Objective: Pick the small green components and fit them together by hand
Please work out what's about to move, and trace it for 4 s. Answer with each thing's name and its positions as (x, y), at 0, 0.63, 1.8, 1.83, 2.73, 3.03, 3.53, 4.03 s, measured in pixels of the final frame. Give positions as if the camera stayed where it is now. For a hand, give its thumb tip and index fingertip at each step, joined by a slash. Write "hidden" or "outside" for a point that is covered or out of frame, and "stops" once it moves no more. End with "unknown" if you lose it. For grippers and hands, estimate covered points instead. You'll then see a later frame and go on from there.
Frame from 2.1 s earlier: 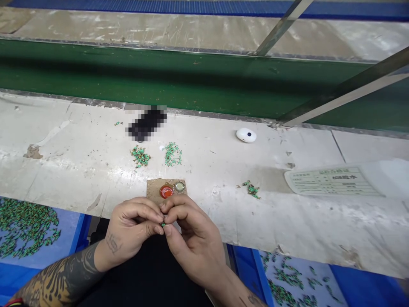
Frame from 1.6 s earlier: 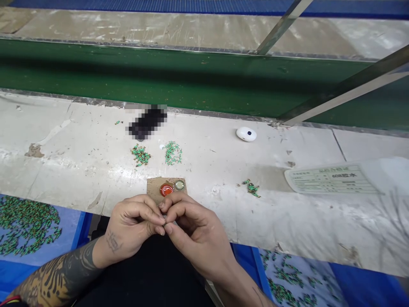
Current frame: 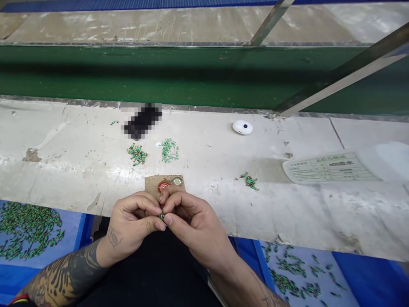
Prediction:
small green and copper assembly: (162, 217) (158, 221) (266, 188) stops
tiny green insert: hidden hidden hidden hidden (172, 154) (160, 184) (162, 199) (160, 211)
left hand: (167, 226)/(159, 216) (167, 224)/(165, 233) (114, 171)/(114, 166) (110, 171)/(111, 166) (112, 178)/(114, 177) (148, 189)/(153, 187) (158, 199)/(166, 195) (161, 206)/(161, 213)
right hand: (160, 215)/(166, 218) (160, 224)/(169, 225) (301, 188)/(294, 179) (295, 183)/(292, 174) (175, 154)/(171, 157) (162, 183)/(162, 185) (168, 201)/(162, 205) (165, 210)/(163, 211)

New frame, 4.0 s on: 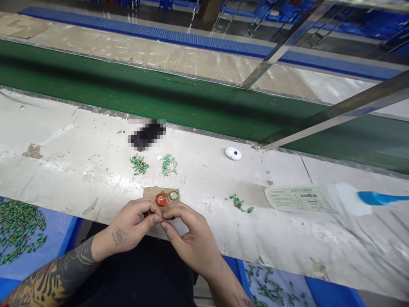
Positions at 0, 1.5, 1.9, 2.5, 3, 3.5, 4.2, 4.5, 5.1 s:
tiny green insert: (161, 221) (170, 202) (169, 202) (168, 202) (170, 204) (166, 211) (164, 211) (164, 210) (166, 215)
small green and copper component: hidden (138, 173) (140, 180) (134, 178) (142, 188) (163, 210) (163, 212) (163, 211) (164, 216)
left hand: (163, 216)/(162, 223) (137, 176)/(138, 174) (140, 180)/(139, 177) (134, 176)/(135, 171) (143, 187)/(144, 181) (165, 210)/(166, 205) (169, 211)/(166, 207) (167, 213)/(166, 208) (165, 216)/(167, 215)
right hand: (165, 221)/(164, 221) (174, 204)/(171, 205) (173, 203)/(170, 205) (173, 203)/(170, 204) (176, 203)/(173, 204) (170, 213)/(166, 213) (168, 212)/(164, 213) (167, 215)/(163, 217) (170, 219)/(166, 219)

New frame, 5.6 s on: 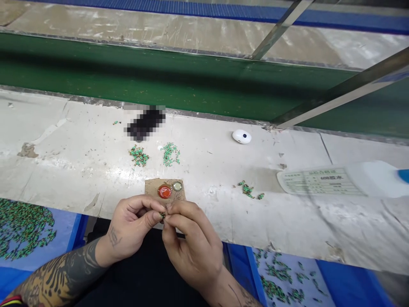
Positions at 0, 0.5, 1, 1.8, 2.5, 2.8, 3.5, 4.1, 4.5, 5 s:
left hand: (164, 214)/(164, 213) (166, 215)/(168, 208) (166, 214)/(167, 210) (164, 215)/(162, 207) (164, 216)/(159, 212) (162, 214)/(157, 210) (165, 215)/(161, 201) (166, 215)/(158, 204) (164, 215)/(156, 209) (163, 218)/(154, 213)
right hand: (169, 218)/(163, 223) (171, 214)/(167, 220) (171, 216)/(168, 221) (170, 216)/(165, 219) (167, 220)/(161, 225) (168, 221)/(162, 222) (172, 222)/(167, 207) (169, 221)/(168, 212) (166, 221)/(161, 213) (163, 226)/(156, 217)

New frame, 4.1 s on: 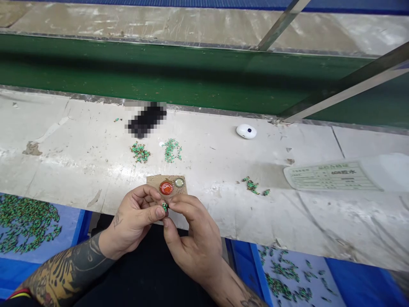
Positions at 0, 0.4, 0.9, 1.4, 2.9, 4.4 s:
left hand: (166, 210)/(158, 199) (164, 210)/(157, 204) (163, 212)/(155, 207) (164, 214)/(155, 208) (166, 215)/(160, 210) (132, 176)/(132, 175)
right hand: (170, 216)/(168, 207) (167, 215)/(161, 208) (163, 221)/(156, 211) (166, 221)/(160, 212) (165, 209)/(166, 208) (179, 154)/(173, 156)

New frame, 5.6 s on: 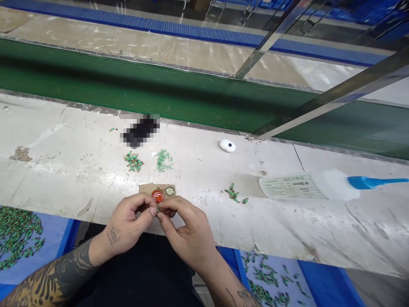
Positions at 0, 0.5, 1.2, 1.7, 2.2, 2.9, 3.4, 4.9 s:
tiny green insert: (157, 211) (160, 210) (170, 206) (166, 200) (164, 198) (164, 197) (164, 198) (160, 209)
small green and copper component: hidden hidden hidden (131, 165) (130, 171) (132, 175) (133, 178) (149, 202)
left hand: (156, 206)/(155, 215) (156, 206)/(160, 209) (125, 174)/(128, 172) (130, 169)/(133, 170) (128, 170)/(133, 167) (134, 175)/(131, 171) (135, 179)/(133, 174) (153, 204)/(151, 200)
right hand: (162, 212)/(158, 211) (166, 211)/(163, 215) (175, 209)/(174, 214) (171, 201)/(167, 203) (168, 199)/(165, 200) (167, 197)/(164, 198) (168, 197)/(164, 199) (165, 210)/(160, 210)

